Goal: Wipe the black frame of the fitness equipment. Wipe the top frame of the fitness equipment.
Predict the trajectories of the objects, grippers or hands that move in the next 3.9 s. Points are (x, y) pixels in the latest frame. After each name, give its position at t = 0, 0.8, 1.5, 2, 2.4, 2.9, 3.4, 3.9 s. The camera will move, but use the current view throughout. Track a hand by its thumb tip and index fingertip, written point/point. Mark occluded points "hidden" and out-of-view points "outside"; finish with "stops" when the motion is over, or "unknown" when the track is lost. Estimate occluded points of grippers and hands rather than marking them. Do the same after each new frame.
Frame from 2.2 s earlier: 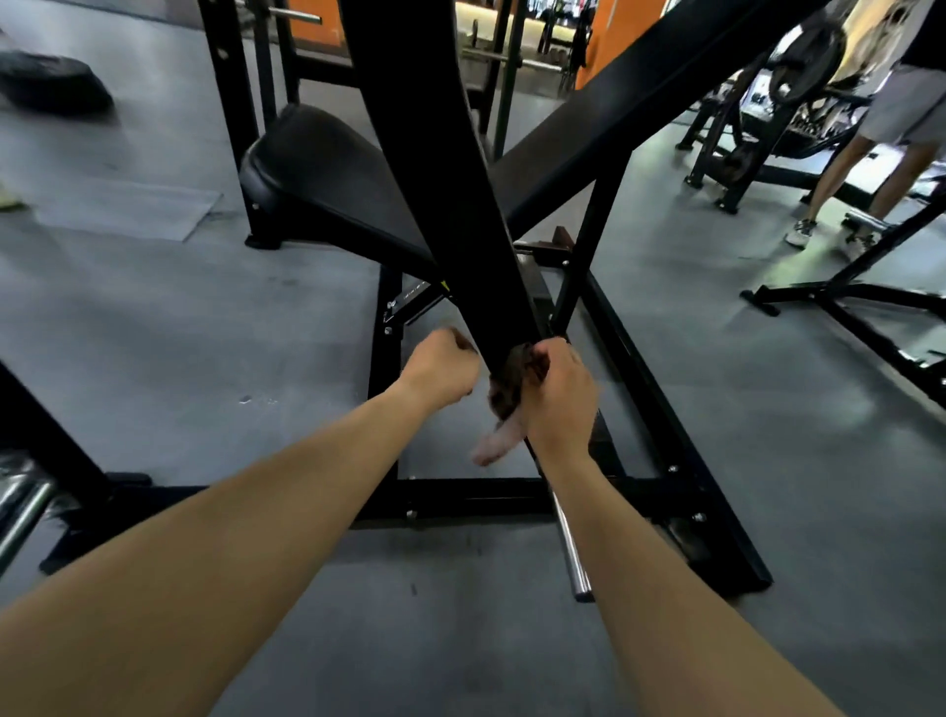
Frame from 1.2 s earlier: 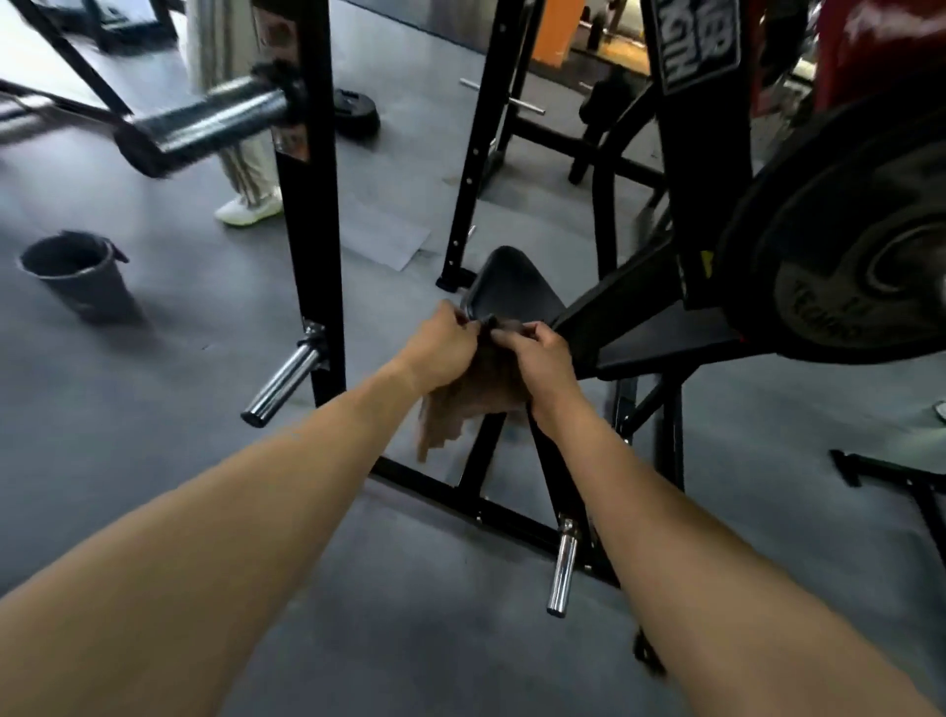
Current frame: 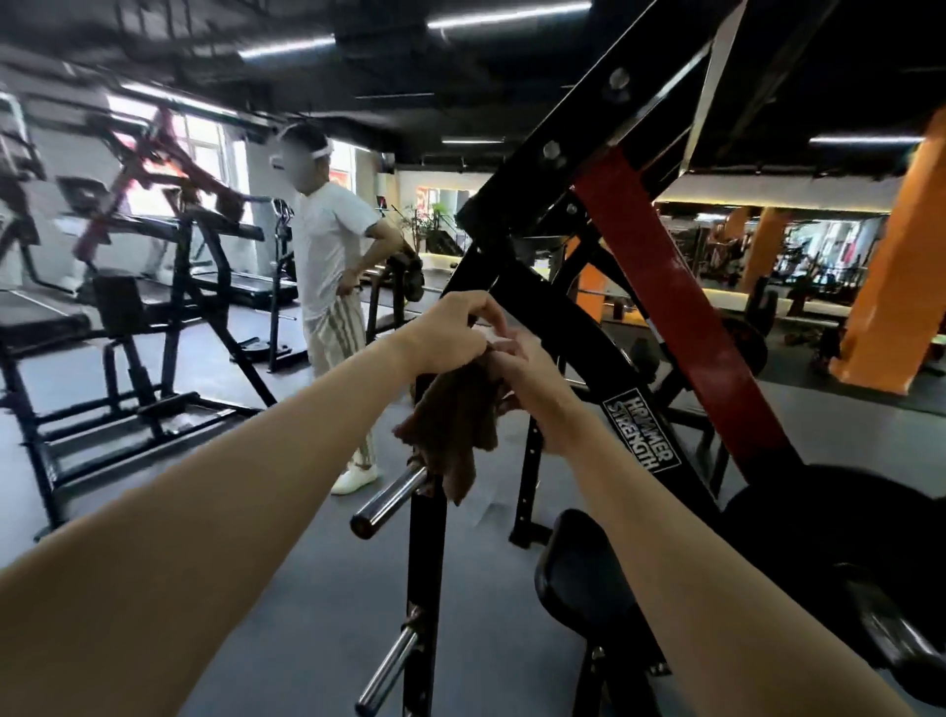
gray-brown cleaning cloth: (454, 414) (462, 248) (495, 223) (522, 205) (534, 188) (542, 192) (557, 192) (582, 125)
left hand: (475, 343)/(502, 331) (457, 206)/(452, 209) (453, 147)/(471, 166) (482, 134)/(509, 153) (494, 142)/(512, 168) (501, 145)/(510, 172) (502, 145)/(512, 172) (509, 141)/(516, 173)
right hand: (481, 356)/(483, 336) (501, 217)/(507, 199) (498, 152)/(529, 125) (521, 146)/(553, 105) (542, 148)/(570, 110) (552, 154)/(592, 131) (574, 167)/(605, 139) (594, 123)/(613, 77)

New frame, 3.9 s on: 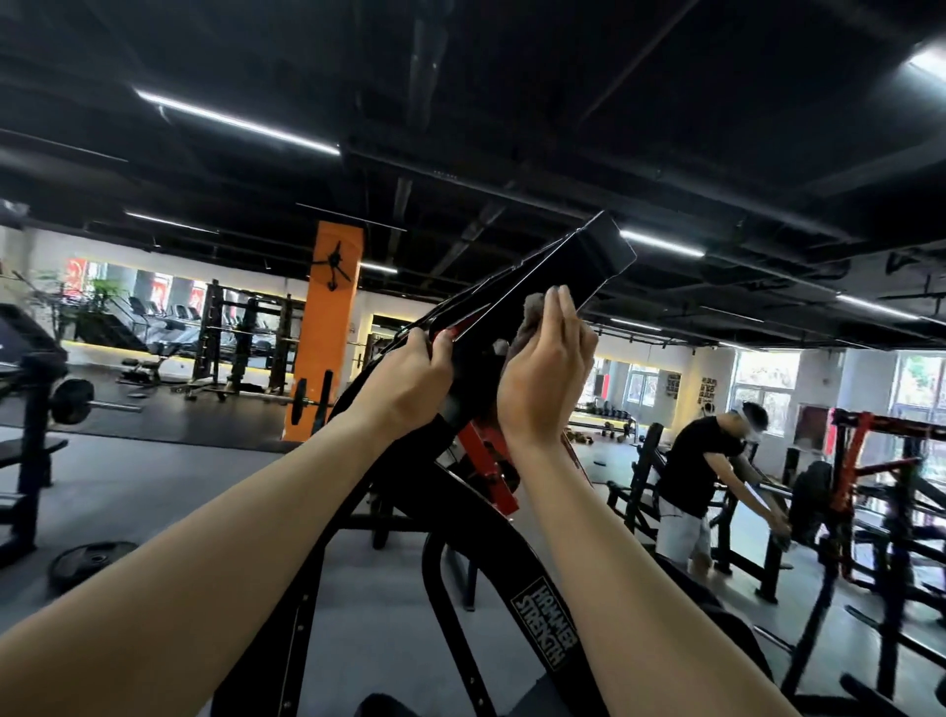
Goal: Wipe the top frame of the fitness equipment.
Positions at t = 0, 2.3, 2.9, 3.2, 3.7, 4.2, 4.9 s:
gray-brown cleaning cloth: (523, 325) (522, 247) (462, 300) (446, 317) (416, 349) (474, 306) (495, 285)
left hand: (450, 327)/(439, 355) (512, 300)/(503, 298) (429, 342)/(432, 393) (414, 350)/(438, 380) (388, 378)/(415, 382) (404, 368)/(416, 388) (407, 368)/(412, 386)
right hand: (541, 329)/(557, 293) (539, 244)/(519, 243) (470, 322)/(454, 331) (444, 344)/(444, 347) (402, 383)/(420, 366) (459, 348)/(484, 321) (482, 335)/(506, 288)

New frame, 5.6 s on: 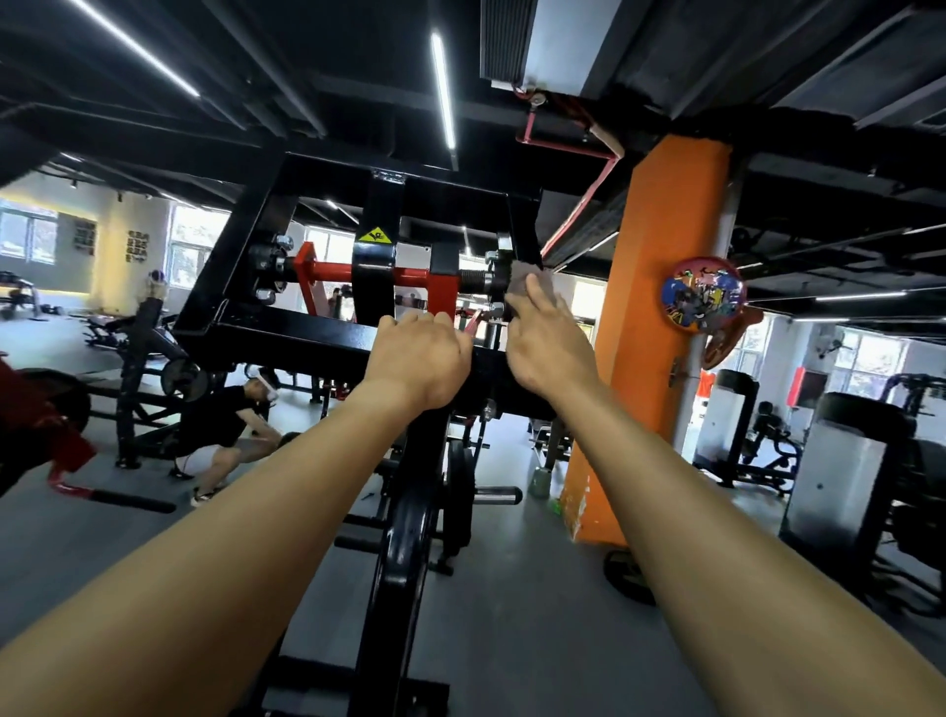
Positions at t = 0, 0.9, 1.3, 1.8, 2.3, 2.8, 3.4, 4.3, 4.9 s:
gray-brown cleaning cloth: (522, 278) (495, 447) (490, 344) (317, 385) (266, 366) (258, 367) (318, 391) (374, 394) (379, 381)
left hand: (457, 331)/(440, 346) (455, 327)/(440, 352) (368, 314)/(378, 311) (240, 301)/(255, 294) (196, 313)/(225, 268) (188, 310)/(224, 265) (272, 317)/(287, 308) (320, 329)/(325, 317) (300, 338)/(341, 313)
right hand: (518, 319)/(514, 295) (496, 373)/(479, 335) (435, 357)/(422, 324) (348, 343)/(349, 317) (278, 308)/(313, 322) (272, 296)/(304, 323) (329, 323)/(365, 336) (396, 335)/(411, 344) (405, 323)/(430, 348)

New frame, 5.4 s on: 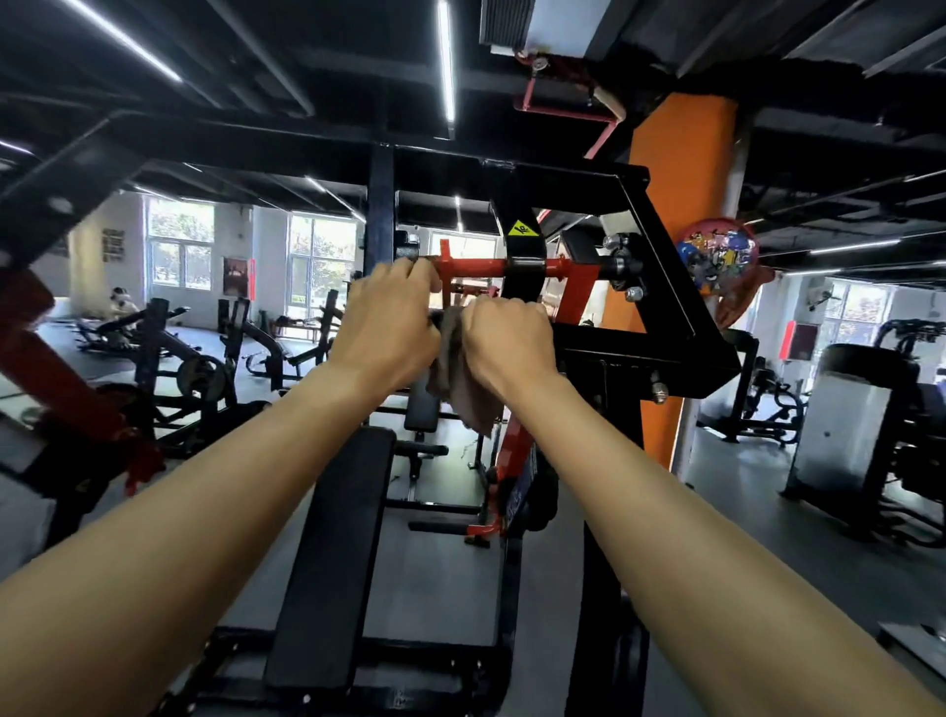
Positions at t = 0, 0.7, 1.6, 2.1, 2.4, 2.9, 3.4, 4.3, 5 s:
gray-brown cleaning cloth: (460, 377) (480, 410) (639, 385) (653, 429) (690, 393) (681, 410) (653, 374) (626, 381) (614, 399)
left hand: (423, 313)/(435, 286) (469, 319)/(464, 313) (602, 357)/(599, 327) (617, 365)/(593, 343) (614, 364)/(592, 342) (618, 368)/(594, 348) (619, 368)/(597, 339) (485, 369)/(488, 328) (481, 387)/(490, 329)
right hand: (479, 322)/(476, 324) (477, 318)/(488, 319) (677, 338)/(668, 333) (670, 406)/(681, 395) (687, 401)/(698, 385) (709, 394)/(713, 388) (657, 386)/(657, 385) (569, 383)/(577, 365) (537, 391)/(565, 374)

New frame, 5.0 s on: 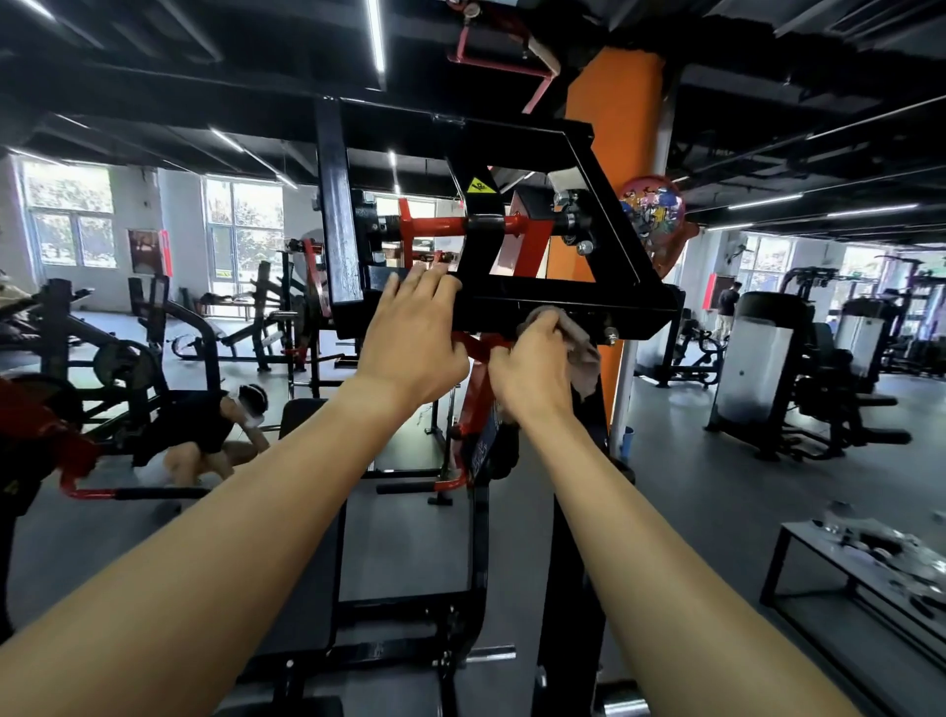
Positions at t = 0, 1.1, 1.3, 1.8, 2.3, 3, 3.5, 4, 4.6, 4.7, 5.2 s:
gray-brown cleaning cloth: (573, 343) (468, 321) (493, 308) (479, 262) (461, 269) (355, 241) (348, 247) (345, 235) (352, 172) (349, 157) (346, 119)
left hand: (453, 340)/(456, 285) (362, 314)/(348, 290) (358, 320)/(347, 290) (358, 316)/(348, 291) (347, 327)/(349, 281) (287, 283)/(294, 281) (290, 269)/(289, 268) (284, 248)/(286, 254) (295, 189)/(310, 192) (295, 176)/(312, 178) (295, 126)/(312, 140)
right hand: (504, 342)/(528, 324) (391, 318)/(382, 313) (437, 306)/(431, 313) (426, 286)/(421, 271) (415, 302)/(408, 276) (313, 301)/(314, 271) (327, 315)/(327, 290) (317, 305)/(321, 248) (314, 234)/(322, 153) (310, 219)/(321, 141) (302, 179)/(315, 106)

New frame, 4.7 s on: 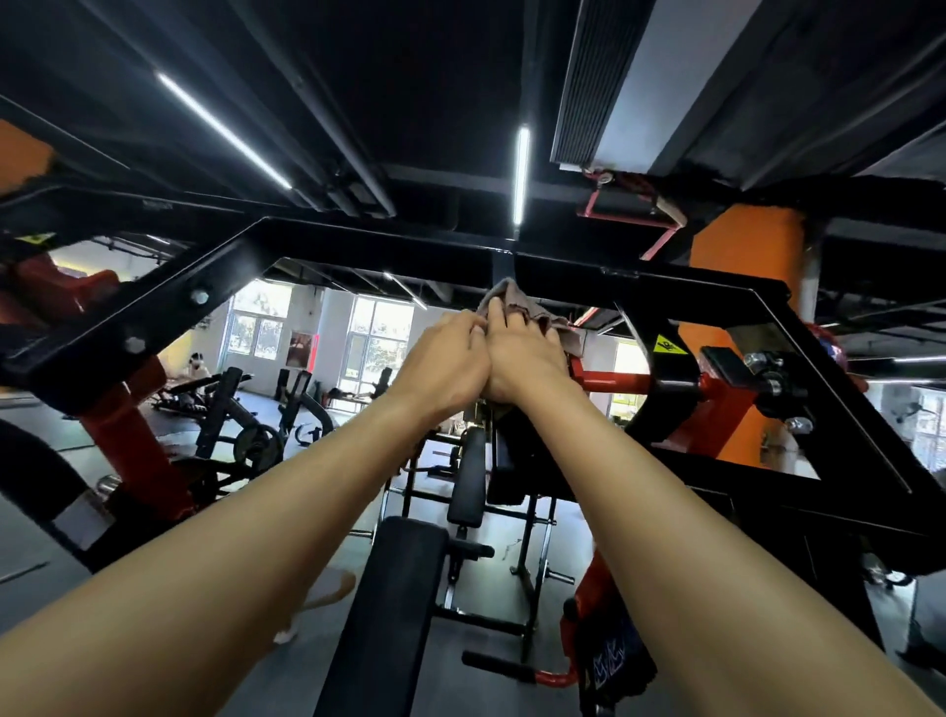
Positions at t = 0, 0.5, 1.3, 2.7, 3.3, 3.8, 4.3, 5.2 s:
gray-brown cleaning cloth: (525, 306) (521, 271) (516, 273) (596, 244) (590, 242) (581, 273) (640, 269) (720, 270)
left hand: (476, 325)/(488, 325) (479, 277)/(490, 289) (469, 259)/(472, 282) (524, 255)/(528, 244) (518, 262)/(528, 246) (528, 270)/(531, 253) (598, 280)/(603, 255) (624, 277)/(612, 271)
right hand: (475, 363)/(498, 290) (470, 322)/(494, 258) (472, 324)/(473, 280) (535, 265)/(550, 247) (551, 284)/(552, 245) (572, 280)/(577, 254) (648, 285)/(635, 277) (669, 282)/(672, 256)

